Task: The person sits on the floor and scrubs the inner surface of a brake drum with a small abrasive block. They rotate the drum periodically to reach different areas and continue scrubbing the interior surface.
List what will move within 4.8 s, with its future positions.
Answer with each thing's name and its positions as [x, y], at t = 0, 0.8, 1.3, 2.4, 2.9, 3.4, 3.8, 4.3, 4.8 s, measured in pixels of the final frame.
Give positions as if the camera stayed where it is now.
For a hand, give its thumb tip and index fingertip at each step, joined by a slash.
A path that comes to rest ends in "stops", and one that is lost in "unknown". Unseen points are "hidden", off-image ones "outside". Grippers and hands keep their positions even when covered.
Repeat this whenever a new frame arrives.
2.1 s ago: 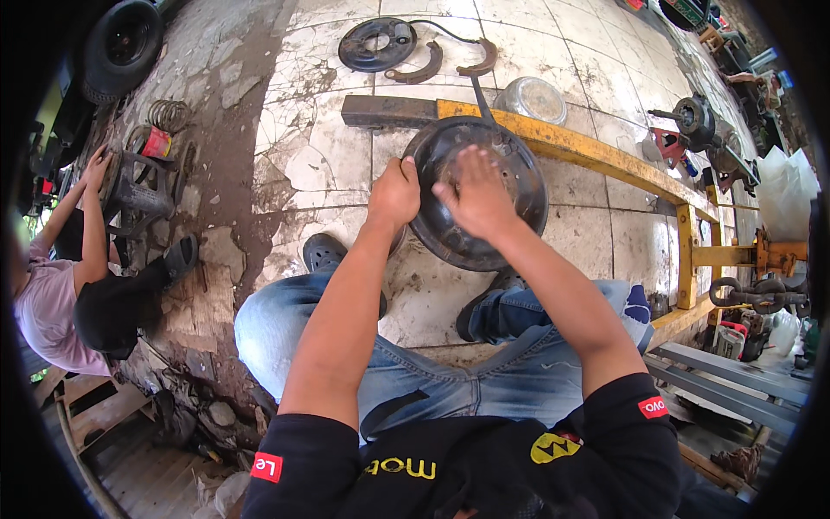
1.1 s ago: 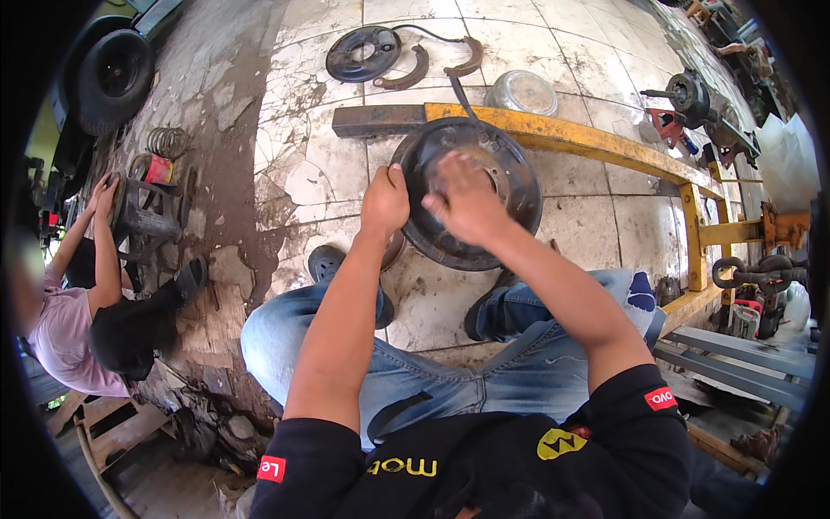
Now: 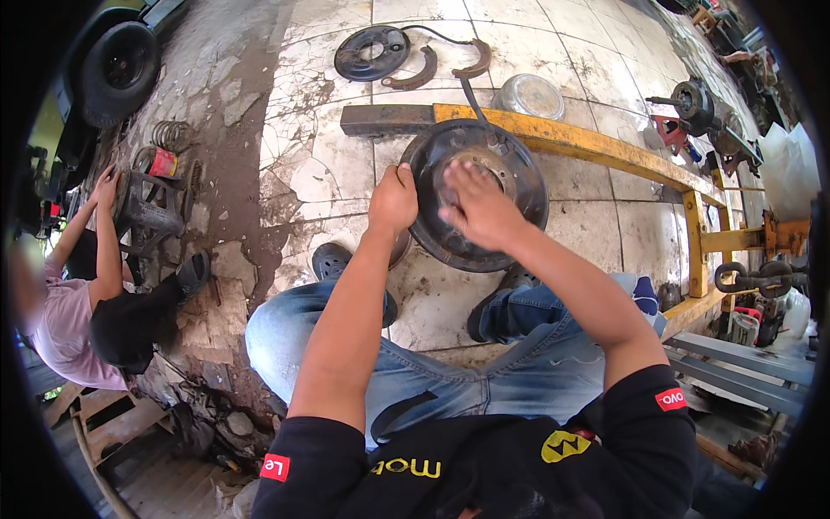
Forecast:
small brown abrasive pad: [453, 186] [449, 185] [456, 201] [497, 210] [481, 215] [480, 214] [467, 198] [451, 178] [498, 165]
right hand: [445, 207]/[452, 168] [447, 200]/[455, 164] [454, 237]/[455, 191] [483, 246]/[501, 202] [472, 243]/[493, 200] [474, 239]/[494, 196] [449, 188]/[473, 155] [437, 190]/[463, 154] [463, 183]/[494, 158]

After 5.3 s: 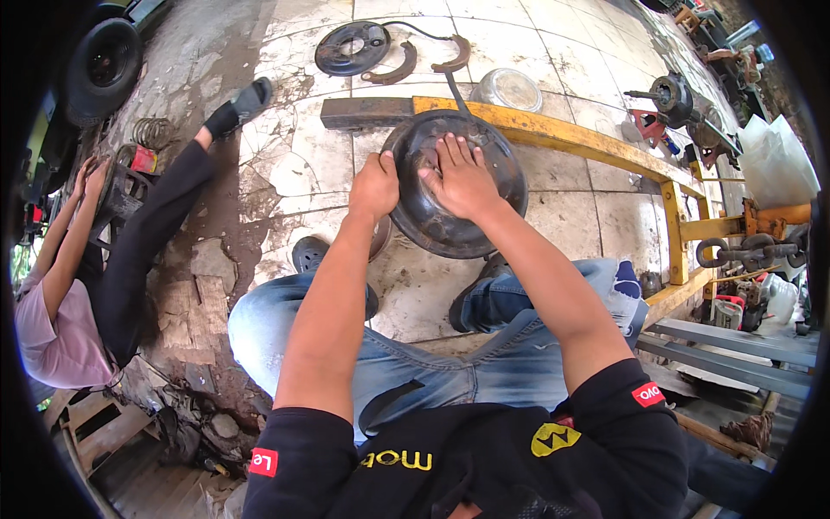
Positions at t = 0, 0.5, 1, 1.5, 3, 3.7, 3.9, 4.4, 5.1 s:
small brown abrasive pad: [444, 153] [416, 159] [447, 219] hidden [463, 204] [468, 193] [450, 197] [513, 172] [518, 174]
right hand: [418, 185]/[433, 149] [409, 194]/[419, 156] [452, 254]/[453, 207] [442, 179]/[454, 145] [471, 224]/[470, 190] [460, 221]/[459, 192] [453, 225]/[451, 197] [519, 170]/[503, 167] [539, 163]/[517, 165]

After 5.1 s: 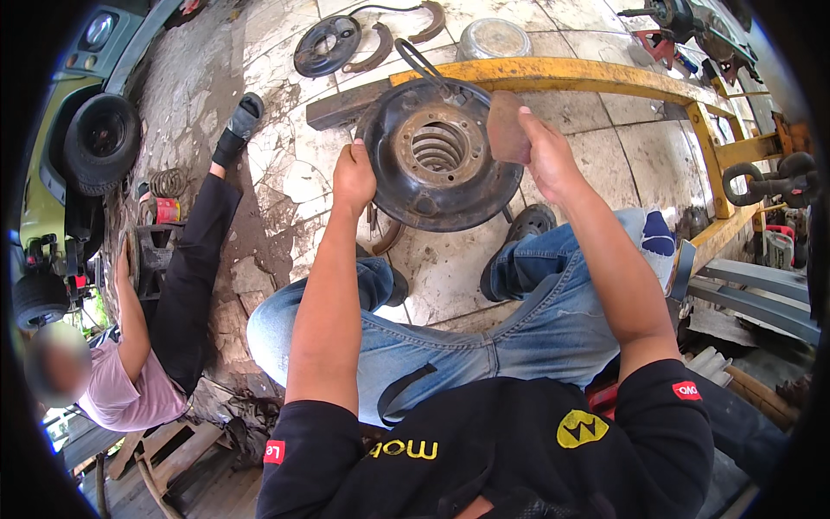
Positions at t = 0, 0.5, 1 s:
small brown abrasive pad: [507, 127] [526, 122] [538, 143]
right hand: [524, 109]/[505, 117] [552, 101]/[532, 110] [550, 134]/[546, 145]

